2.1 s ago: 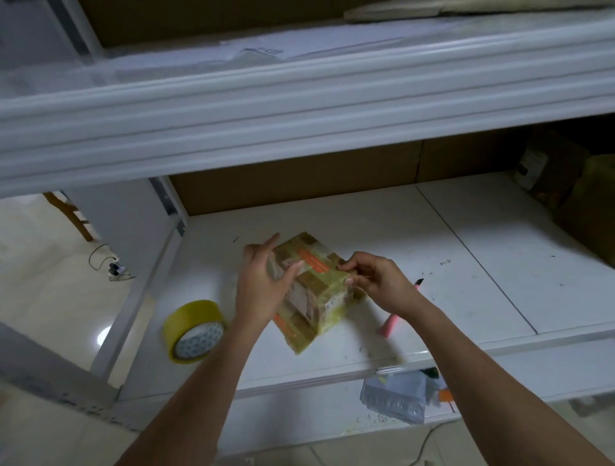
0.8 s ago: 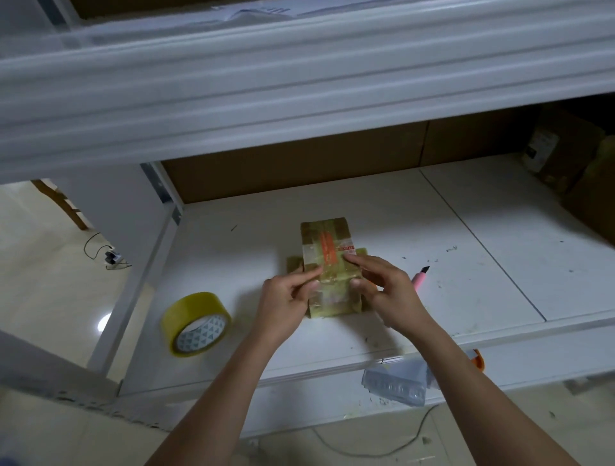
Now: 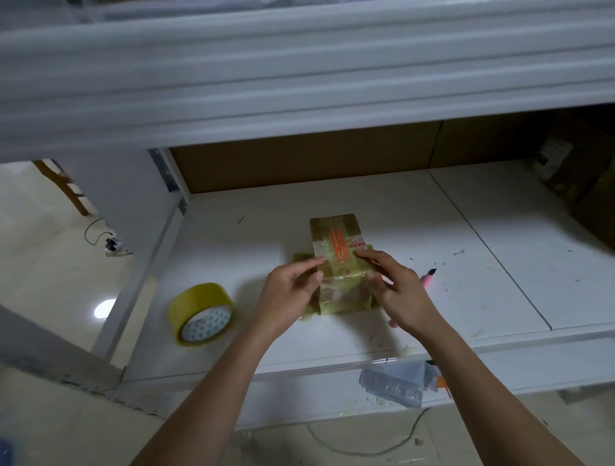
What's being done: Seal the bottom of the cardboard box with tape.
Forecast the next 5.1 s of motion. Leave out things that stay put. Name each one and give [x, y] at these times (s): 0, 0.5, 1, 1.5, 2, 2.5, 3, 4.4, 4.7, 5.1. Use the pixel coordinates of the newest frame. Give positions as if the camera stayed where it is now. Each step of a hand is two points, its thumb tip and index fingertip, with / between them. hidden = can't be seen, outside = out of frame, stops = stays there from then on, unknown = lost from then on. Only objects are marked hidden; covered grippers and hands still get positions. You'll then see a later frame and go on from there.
yellow tape roll: [201, 314] [202, 317] [166, 328] [182, 321] [235, 277] [273, 290] [284, 299] [291, 306] [295, 303] [279, 320]
left hand: [320, 274]/[328, 256] [205, 293]/[205, 280] [165, 312]/[172, 297] [171, 314]/[174, 301] [231, 280]/[228, 239] [305, 286]/[308, 264] [306, 295]/[317, 273] [310, 284]/[318, 273] [307, 268]/[300, 267] [310, 273]/[291, 282]
right hand: [367, 274]/[353, 253] [265, 296]/[245, 288] [233, 304]/[220, 310] [248, 290]/[240, 298] [310, 242]/[305, 214] [382, 247]/[385, 245] [377, 259]/[378, 257] [348, 255]/[349, 234] [348, 260]/[344, 240] [351, 262]/[342, 241]

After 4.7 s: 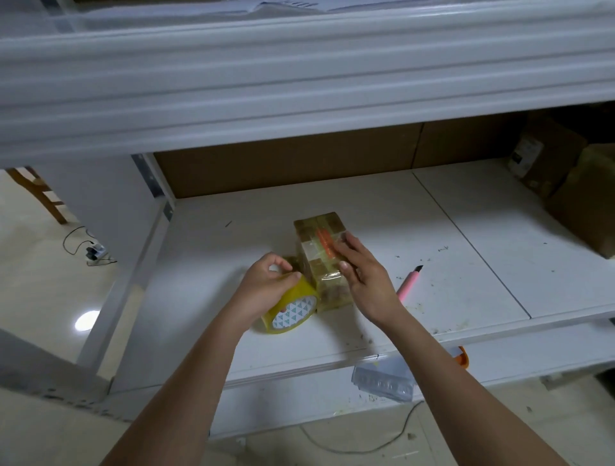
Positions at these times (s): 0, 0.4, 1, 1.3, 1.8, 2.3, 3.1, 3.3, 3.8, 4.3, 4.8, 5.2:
yellow tape roll: [289, 305] [274, 322] [273, 326] [274, 328] [273, 329] [268, 321] [261, 318] [264, 322] [274, 325] [254, 339] [219, 336] [178, 335]
pink utility knife: [407, 285] [407, 285] [407, 285] [400, 302] [422, 290] [347, 269] [346, 294] [351, 275] [407, 288] [397, 290] stops
left hand: [300, 270]/[293, 270] [303, 275]/[285, 285] [294, 280]/[287, 290] [294, 281]/[287, 292] [286, 283]/[284, 289] [286, 281]/[283, 285] [271, 274]/[275, 286] [275, 277]/[276, 289] [284, 280]/[286, 292] [263, 295]/[271, 308] [219, 329]/[214, 325] [205, 303]/[196, 300]
right hand: [340, 261]/[335, 241] [342, 263]/[333, 243] [340, 261]/[332, 242] [407, 280]/[391, 261] [413, 293]/[415, 284] [324, 256]/[322, 250] [322, 292]/[334, 297] [324, 273]/[329, 280] [409, 296]/[406, 274] [285, 311]/[287, 313] [251, 305]/[258, 320] [234, 308]/[246, 317]

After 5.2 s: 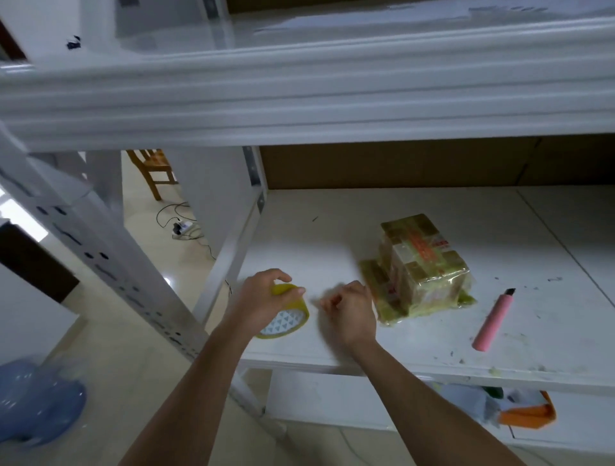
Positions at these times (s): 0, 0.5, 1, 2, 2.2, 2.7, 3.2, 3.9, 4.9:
small taped cardboard box: [423, 266] [423, 266] [412, 274] stops
left hand: [302, 287]/[293, 283] [313, 282]/[291, 266] [382, 276]/[388, 278] [395, 290]/[409, 262] [418, 292]/[413, 264] [404, 291]/[417, 266] [396, 299]/[417, 269] [412, 295]/[421, 267] [416, 284]/[421, 269]
right hand: [320, 298]/[329, 309] [348, 291]/[343, 267] [444, 276]/[432, 263] [440, 289]/[436, 264] [423, 297]/[434, 265] [433, 293]/[430, 265] [452, 311]/[435, 268] [431, 298]/[435, 266] [425, 283]/[429, 269]

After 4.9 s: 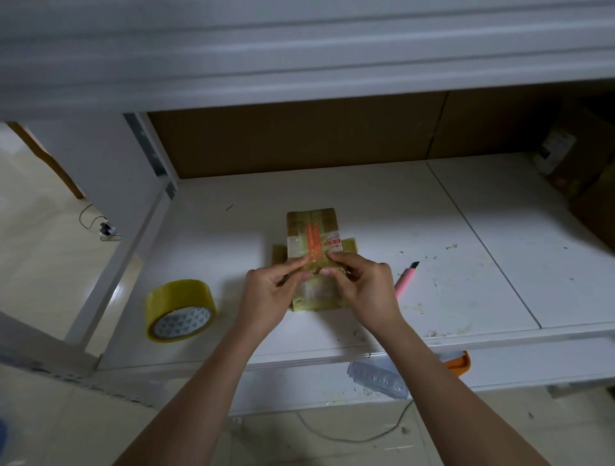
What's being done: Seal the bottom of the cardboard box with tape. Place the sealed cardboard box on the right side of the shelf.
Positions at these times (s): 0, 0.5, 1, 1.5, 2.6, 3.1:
small taped cardboard box: [315, 258] [317, 263] [315, 259] [305, 224] [342, 214] [511, 214]
left hand: [312, 270]/[313, 255] [307, 272]/[313, 257] [286, 232]/[292, 249] [268, 195]/[287, 202] [316, 245]/[315, 226] [473, 257]/[458, 204]
right hand: [322, 268]/[329, 253] [335, 264]/[330, 251] [348, 225]/[348, 230] [327, 194]/[350, 173] [370, 236]/[367, 208] [551, 250]/[550, 213]

